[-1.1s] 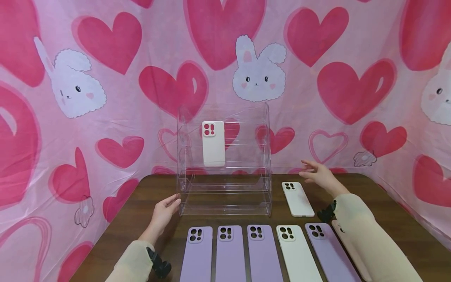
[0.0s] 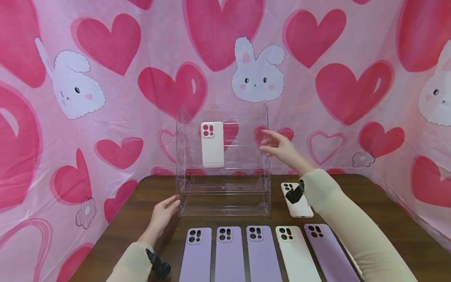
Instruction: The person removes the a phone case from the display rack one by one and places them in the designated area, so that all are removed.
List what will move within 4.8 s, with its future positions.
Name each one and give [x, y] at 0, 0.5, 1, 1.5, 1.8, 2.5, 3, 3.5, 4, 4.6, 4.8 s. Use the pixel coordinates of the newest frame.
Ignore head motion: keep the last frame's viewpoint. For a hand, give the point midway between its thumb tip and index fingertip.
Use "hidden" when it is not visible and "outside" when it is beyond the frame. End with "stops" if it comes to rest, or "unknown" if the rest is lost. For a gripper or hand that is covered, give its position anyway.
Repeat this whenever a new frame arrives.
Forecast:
white phone case: [213, 144] [213, 144] [213, 144] [213, 144] [213, 144] [211, 144] [216, 141] [227, 139] [236, 143] [258, 149] [268, 151]
right hand: [261, 139] [243, 139] [229, 143] [223, 145] [221, 144] [219, 147] [225, 144] [234, 142] [244, 147] [268, 154] [277, 156]

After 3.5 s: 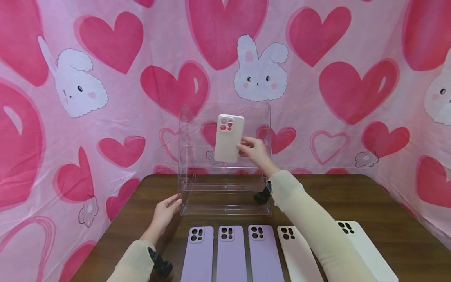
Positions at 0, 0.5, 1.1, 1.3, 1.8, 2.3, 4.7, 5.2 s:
white phone case: [229, 139] [238, 142] [260, 149] [271, 151] [293, 153] [313, 160] [325, 198] [325, 199]
right hand: [236, 142] [247, 146] [270, 153] [280, 155] [303, 159] [324, 166] [335, 199] unknown

